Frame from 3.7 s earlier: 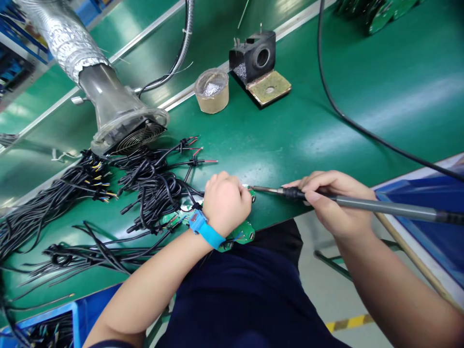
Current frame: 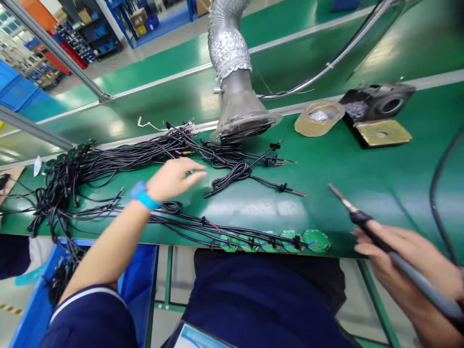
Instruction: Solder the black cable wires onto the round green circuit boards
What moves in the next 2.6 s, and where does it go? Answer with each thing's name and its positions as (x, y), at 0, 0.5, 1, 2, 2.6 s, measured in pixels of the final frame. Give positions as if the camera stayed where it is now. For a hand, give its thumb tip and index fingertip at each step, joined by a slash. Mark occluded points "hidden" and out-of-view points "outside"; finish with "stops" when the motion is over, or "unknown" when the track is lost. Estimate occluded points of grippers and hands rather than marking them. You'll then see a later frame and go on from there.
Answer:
soldering iron: (381, 242) (340, 261) (340, 247) (340, 252) (338, 251)
coiled black cable with red tip: (170, 208) (170, 208) (171, 199) (193, 215) (178, 203)
left hand: (201, 174)/(203, 169) (270, 149)/(275, 142) (205, 216)/(206, 212) (221, 240)/(233, 234) (210, 225)/(214, 214)
right hand: (356, 245)/(361, 228) (301, 250)/(313, 244) (304, 244)/(312, 233) (303, 245)/(319, 238) (302, 249)/(314, 237)

